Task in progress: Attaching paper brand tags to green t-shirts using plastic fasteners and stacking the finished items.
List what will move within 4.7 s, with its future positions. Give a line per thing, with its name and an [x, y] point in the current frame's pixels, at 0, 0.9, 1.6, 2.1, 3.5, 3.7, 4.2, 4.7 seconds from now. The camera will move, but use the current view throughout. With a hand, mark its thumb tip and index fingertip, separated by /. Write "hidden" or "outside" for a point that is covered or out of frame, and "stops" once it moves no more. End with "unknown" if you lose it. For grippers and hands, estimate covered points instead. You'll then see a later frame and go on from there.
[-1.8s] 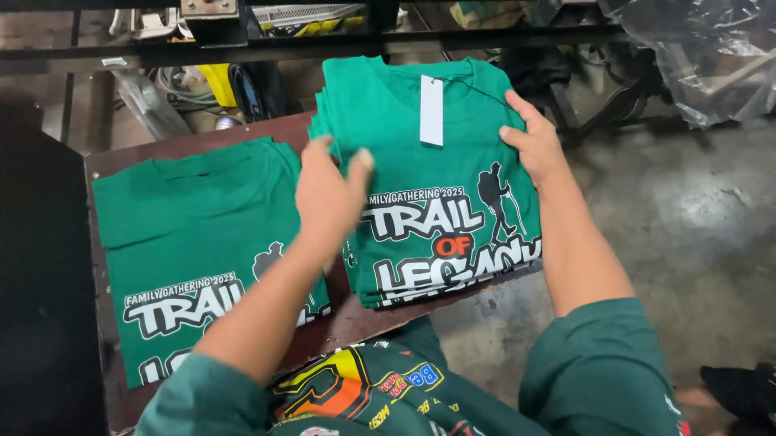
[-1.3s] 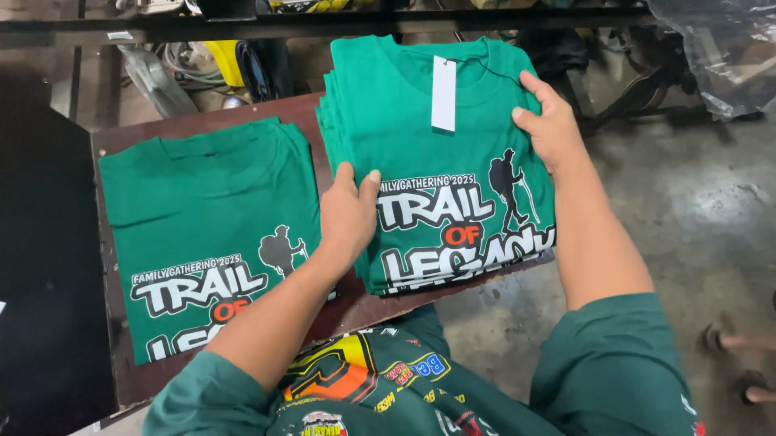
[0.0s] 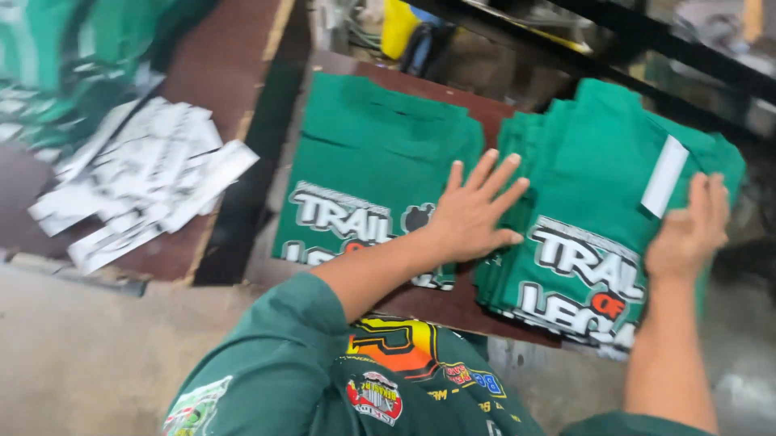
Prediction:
white paper tag with black string: hidden hidden [163, 176] [157, 143] [123, 94] [40, 54] [246, 62] [378, 132]
left hand: [517, 239]/[525, 179] [148, 161]/[131, 147] [102, 168]/[94, 142] [152, 169]/[125, 161] [66, 92]/[67, 100] outside [171, 34]/[176, 50] [359, 154]/[356, 160]
right hand: [685, 212]/[698, 178] [203, 175]/[182, 140] [204, 173]/[204, 143] [191, 139]/[153, 104] [187, 62]/[167, 35] [233, 71]/[219, 49] [372, 60]/[356, 53] [396, 196]/[400, 175]

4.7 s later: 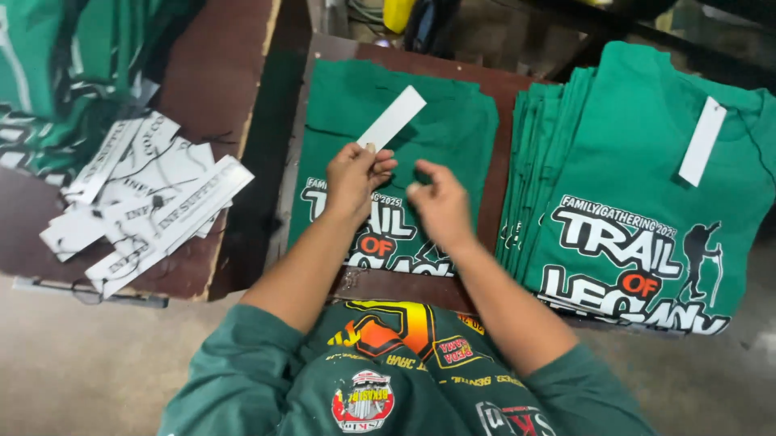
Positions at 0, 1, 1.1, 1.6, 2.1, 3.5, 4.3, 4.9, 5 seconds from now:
white paper tag with black string: [390, 119] [335, 173] [335, 173] [327, 167] [332, 174] stops
left hand: [373, 144]/[370, 150] [407, 199]/[407, 197] [401, 197]/[403, 195] [392, 196]/[389, 185] [410, 198]/[409, 196] [395, 157]/[389, 160] [395, 92]/[393, 94] [403, 95]/[395, 101] [403, 97]/[395, 101]
right hand: [415, 185]/[417, 163] [430, 196]/[423, 189] [435, 194]/[427, 186] [427, 191]/[423, 183] [418, 200]/[419, 186] [419, 115]/[418, 99] [410, 97]/[414, 96] stops

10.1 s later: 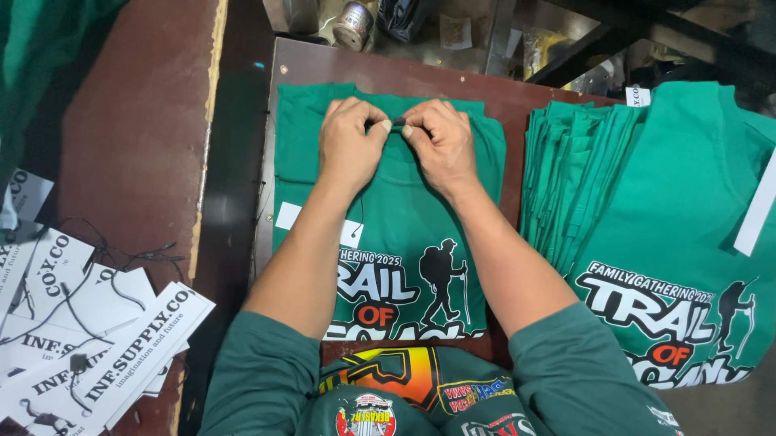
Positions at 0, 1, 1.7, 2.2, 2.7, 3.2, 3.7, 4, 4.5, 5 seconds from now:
white paper tag with black string: [302, 222] [304, 222] [307, 221] [307, 222] [306, 222] [304, 221] [307, 222] [308, 222] [314, 217] [375, 154]
left hand: [384, 123]/[381, 124] [388, 123]/[386, 125] [393, 121]/[391, 125] [395, 124]/[394, 125] [390, 120]/[388, 117] [387, 123]/[384, 126] [391, 120]/[388, 126] [393, 120]/[388, 125] [397, 119]/[393, 120] [380, 103]/[384, 100]
right hand: [403, 125]/[406, 130] [409, 129]/[417, 118] [407, 129]/[416, 121] [407, 130]/[415, 122] [410, 129]/[408, 117] [411, 129]/[412, 114] [409, 130]/[411, 115] [410, 125]/[408, 122] [420, 123]/[417, 125] [515, 124]/[527, 132]

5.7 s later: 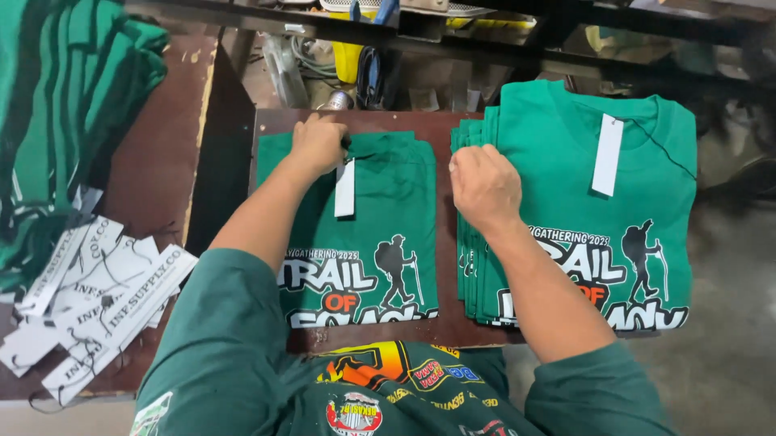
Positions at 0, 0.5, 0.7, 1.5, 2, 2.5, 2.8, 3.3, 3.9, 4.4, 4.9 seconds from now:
folded green printed t-shirt: [352, 228] [352, 228] [352, 228] [352, 228] [337, 225] [347, 226] [351, 228] [341, 229] [339, 226] [480, 163] [563, 210]
left hand: [342, 150]/[343, 140] [335, 133]/[335, 132] [338, 131]/[335, 127] [394, 315]/[400, 286] [365, 288]/[369, 274] [381, 322]/[384, 300] [344, 329]/[351, 295] [304, 319]/[324, 300] [305, 308]/[326, 290] [400, 271]/[426, 253] [562, 317]/[593, 279]
right hand: [456, 163]/[461, 168] [460, 162]/[465, 176] [459, 163]/[464, 177] [457, 191]/[446, 192] [434, 231]/[444, 208] [401, 200]/[417, 171] [405, 208]/[411, 183] [405, 204]/[411, 175] [406, 197]/[405, 166] [541, 92]/[529, 46] [665, 200]/[685, 166]

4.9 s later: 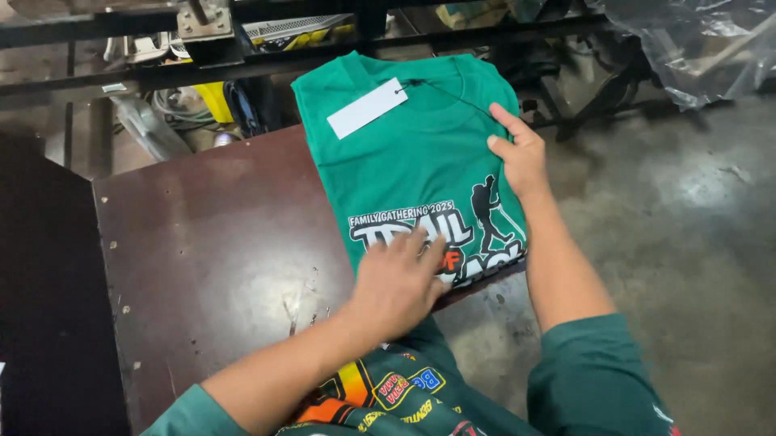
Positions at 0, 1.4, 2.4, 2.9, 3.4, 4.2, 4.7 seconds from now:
left hand: [432, 273]/[436, 229] [380, 262]/[359, 248] [338, 194]/[295, 142] [254, 297]/[226, 255] outside outside outside
right hand: [497, 137]/[499, 103] [499, 136]/[502, 102] [406, 160]/[415, 114] [323, 237]/[295, 203] [91, 304]/[17, 257] outside outside

